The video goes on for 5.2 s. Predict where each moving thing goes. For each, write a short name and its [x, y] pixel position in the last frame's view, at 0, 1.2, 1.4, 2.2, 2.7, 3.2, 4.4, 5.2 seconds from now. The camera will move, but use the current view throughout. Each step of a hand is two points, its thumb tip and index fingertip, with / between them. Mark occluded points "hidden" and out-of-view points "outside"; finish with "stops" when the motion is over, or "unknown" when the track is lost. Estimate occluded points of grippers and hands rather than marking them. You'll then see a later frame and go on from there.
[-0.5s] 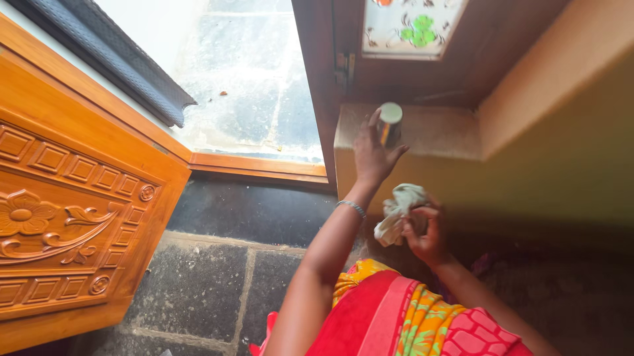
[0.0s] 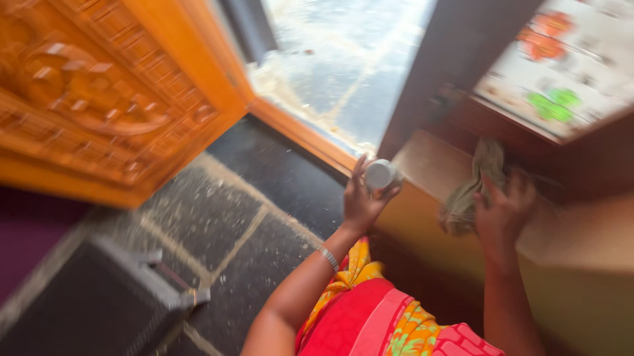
steel tumbler: [380, 177] outside outside [83, 301] [58, 323] outside outside hidden
crumpled grey-green cloth: [474, 188] hidden hidden hidden hidden hidden [445, 312] [445, 312]
left hand: [397, 192]/[361, 157] outside outside outside outside outside outside unknown
right hand: [479, 193]/[488, 178] outside outside [93, 302]/[74, 295] [74, 327]/[49, 314] outside unknown

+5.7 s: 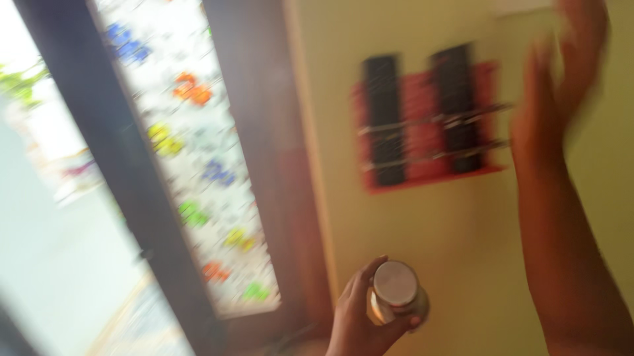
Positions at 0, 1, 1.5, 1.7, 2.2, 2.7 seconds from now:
steel tumbler: [396, 292] outside outside outside outside [270, 271]
left hand: [415, 316]/[381, 258] outside outside outside outside outside/[190, 326]
right hand: [505, 26]/outside outside outside outside outside [265, 276]/[281, 256]

